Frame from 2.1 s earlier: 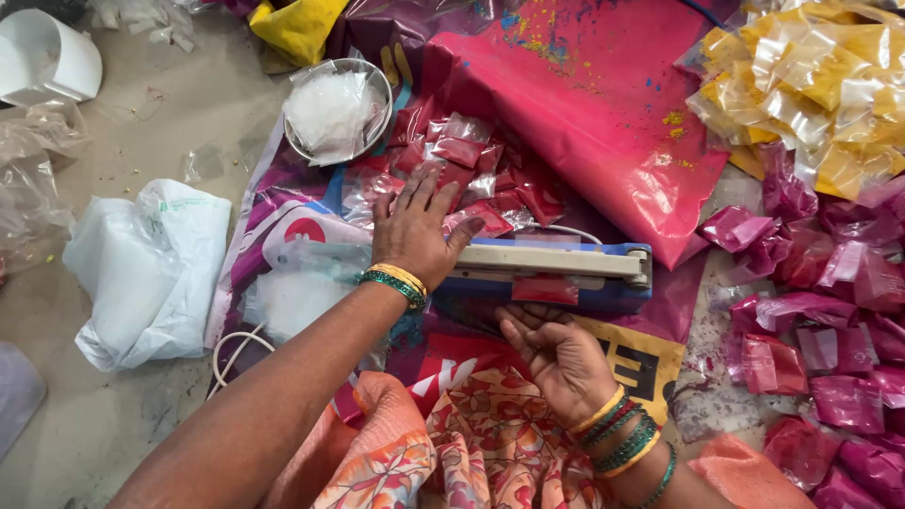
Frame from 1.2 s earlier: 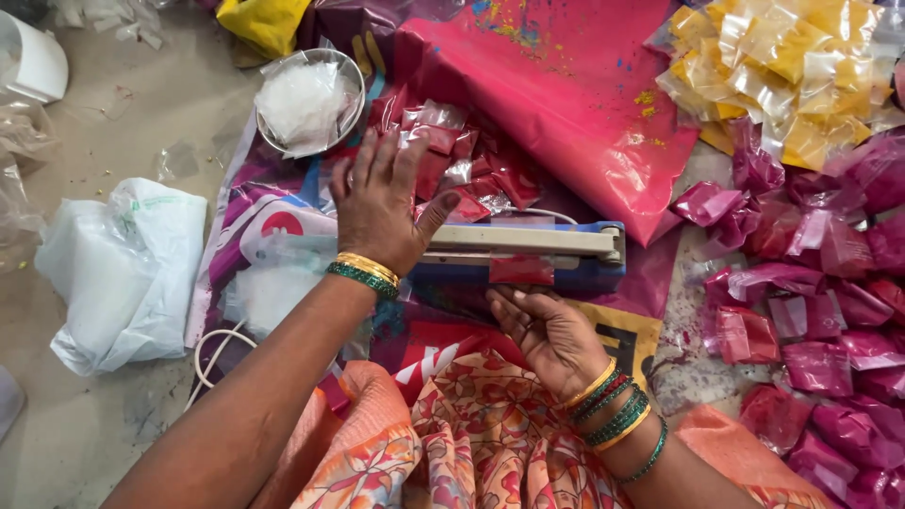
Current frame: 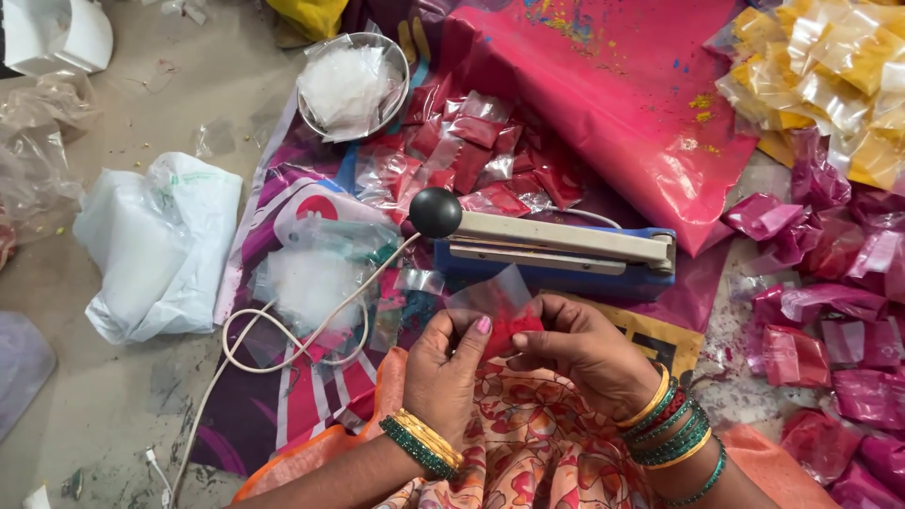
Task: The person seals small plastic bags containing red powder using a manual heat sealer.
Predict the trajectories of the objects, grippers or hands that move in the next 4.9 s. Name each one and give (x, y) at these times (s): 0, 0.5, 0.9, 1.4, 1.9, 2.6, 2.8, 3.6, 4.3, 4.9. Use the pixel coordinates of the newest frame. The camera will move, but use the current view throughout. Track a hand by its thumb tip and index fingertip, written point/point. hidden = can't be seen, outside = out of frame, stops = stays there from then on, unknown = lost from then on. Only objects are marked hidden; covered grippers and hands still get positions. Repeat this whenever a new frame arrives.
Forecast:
small clear bag of red powder: (501, 314) (512, 318) (499, 312) (503, 304) (506, 306) (509, 310) (508, 309) (523, 310) (528, 333) (545, 317)
left hand: (483, 324)/(487, 328) (497, 329)/(500, 334) (474, 318)/(484, 322) (508, 338)/(503, 328) (505, 331)/(490, 322) (492, 319)/(489, 330) (485, 317)/(494, 319) (492, 316)/(502, 317) (519, 334)/(522, 333) (515, 329)/(520, 325)
right hand: (522, 336)/(517, 323) (533, 316)/(528, 316) (530, 317)/(523, 314) (524, 336)/(513, 318) (533, 304)/(519, 310) (538, 309)/(550, 304) (543, 298)/(548, 298) (564, 302)/(553, 308) (553, 332)/(551, 331) (578, 306)/(578, 306)

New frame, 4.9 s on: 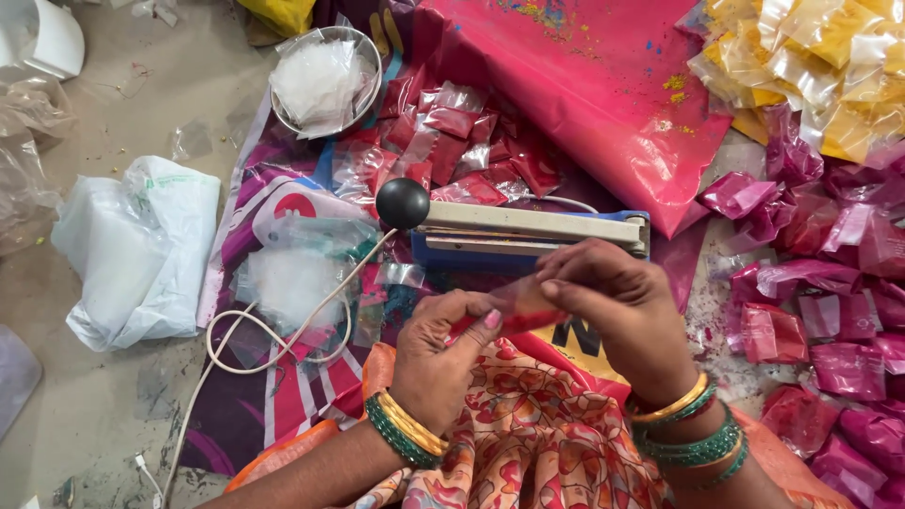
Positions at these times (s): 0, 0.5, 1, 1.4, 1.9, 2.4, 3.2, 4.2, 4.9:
blue heat sealer with beige lever and black knob: (527, 223) (527, 223) (527, 223) (527, 223) (527, 229) (527, 232) (538, 236) (527, 230) (507, 225)
small clear bag of red powder: (520, 304) (522, 294) (490, 292) (465, 303) (501, 278) (528, 264) (542, 261) (531, 256) (531, 256)
left hand: (494, 318)/(500, 313) (492, 309)/(500, 312) (456, 293)/(461, 298) (400, 245)/(383, 234) (441, 167)/(426, 150) (454, 174)/(441, 137) (454, 186)/(440, 155) (452, 186)/(431, 144) (441, 164)/(403, 86)
right hand: (554, 292)/(554, 292) (559, 273)/(552, 276) (505, 315)/(496, 308) (479, 323)/(475, 326) (512, 290)/(507, 288) (538, 275)/(535, 275) (554, 268)/(547, 267) (555, 328)/(539, 295) (552, 287)/(538, 286)

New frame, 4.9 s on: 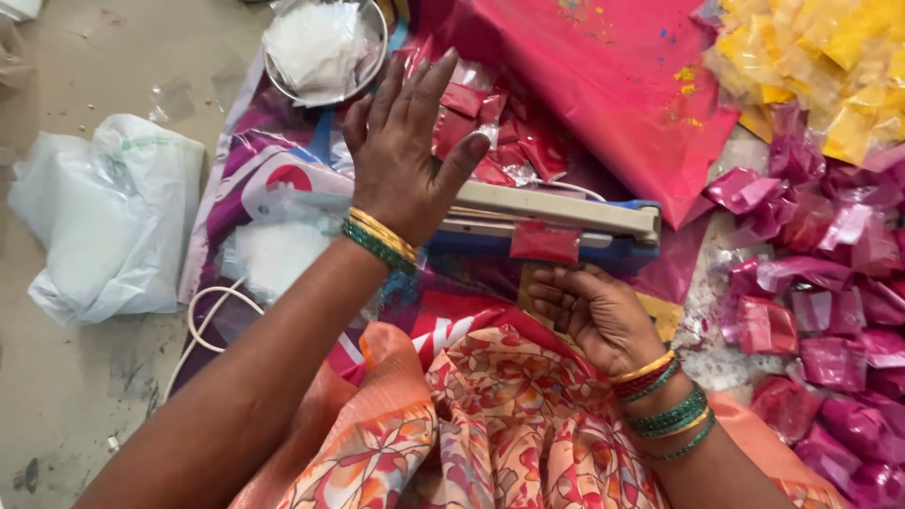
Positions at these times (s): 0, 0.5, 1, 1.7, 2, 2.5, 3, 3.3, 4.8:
blue heat sealer with beige lever and black knob: (540, 208) (565, 208) stops
small clear bag of red powder: (546, 239) (556, 237) (531, 257) (525, 287) (523, 287) (524, 291) (518, 287) (533, 295) (437, 63)
left hand: (482, 142)/(444, 56) (536, 313)/(525, 280) (496, 292)/(487, 274) (507, 301)/(513, 298) (517, 304)/(518, 305) (507, 300)/(510, 299) (494, 291)/(504, 297) (525, 305)/(526, 305) unknown
right hand: (566, 272)/(550, 270) (580, 249)/(564, 250) (557, 279)/(545, 268) (544, 293)/(530, 279) (543, 294)/(538, 284) (554, 289)/(552, 287) (565, 270)/(561, 277) (574, 266)/(560, 279) (648, 200)/(648, 186)

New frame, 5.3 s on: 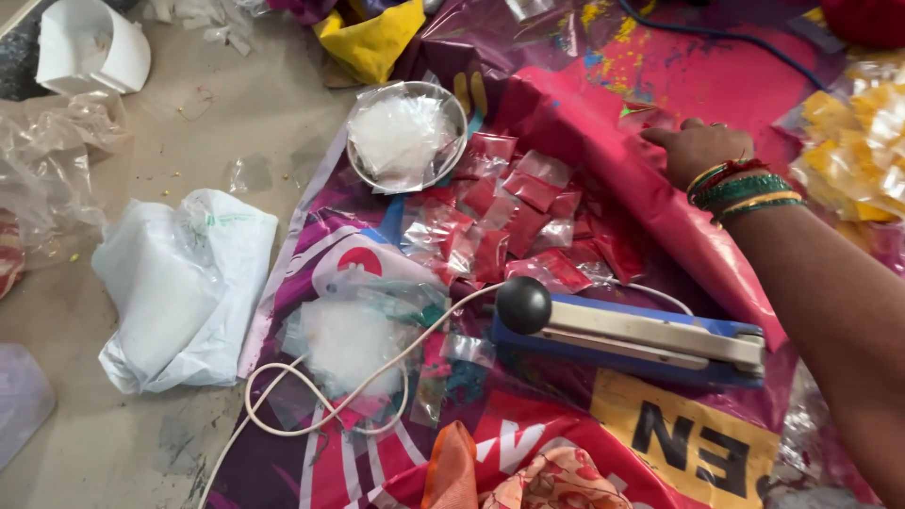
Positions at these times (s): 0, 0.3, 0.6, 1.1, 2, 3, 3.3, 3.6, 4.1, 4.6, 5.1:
small clear bag of red powder: (645, 117) (671, 182) (718, 299) (647, 471) (630, 408) (633, 437) (626, 413) (594, 399) (556, 395) (594, 362) (616, 351)
right hand: (668, 159)/(643, 134) (694, 135)/(688, 131) (788, 325)/(765, 296) (669, 473)/(659, 457) (603, 450)/(585, 402) (650, 446)/(649, 445) (648, 403)/(648, 400) (607, 426)/(595, 391) (571, 419)/(560, 408) (596, 379)/(585, 371) (618, 368)/(606, 362)

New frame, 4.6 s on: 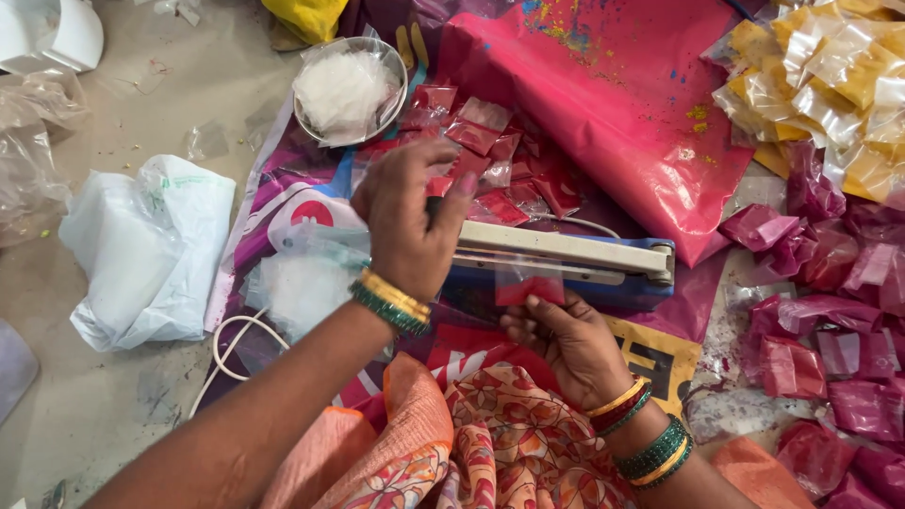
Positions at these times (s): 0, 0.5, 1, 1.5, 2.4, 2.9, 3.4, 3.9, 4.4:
small clear bag of red powder: (529, 281) (550, 272) (552, 275) (548, 271) (548, 271) (553, 269) (536, 278) (508, 309) (518, 324)
left hand: (466, 179)/(446, 151) (496, 191)/(466, 154) (491, 203)/(466, 167) (499, 205)/(469, 161) (501, 207)/(475, 159) (581, 374)/(574, 312) (499, 333)/(495, 318) (485, 326)/(488, 323) (510, 341)/(506, 344)
right hand: (536, 300)/(528, 295) (557, 289)/(547, 286) (559, 290)/(548, 285) (549, 332)/(539, 306) (557, 306)/(547, 299) (577, 277)/(556, 283) (564, 289)/(552, 289) (541, 321)/(531, 314) (529, 329)/(526, 330)

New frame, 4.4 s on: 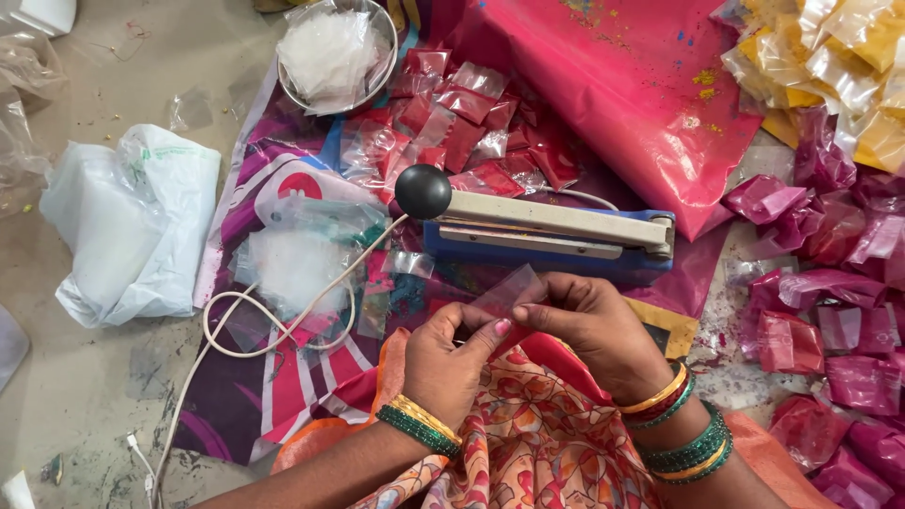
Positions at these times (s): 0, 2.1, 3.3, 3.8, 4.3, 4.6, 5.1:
small clear bag of red powder: (512, 307) (419, 72) stops
left hand: (503, 324)/(499, 328) outside/(550, 496) unknown
right hand: (523, 312)/(520, 313) (547, 321)/(550, 299) (542, 322)/(548, 302) (545, 314)/(553, 292) (544, 321)/(553, 296) stops

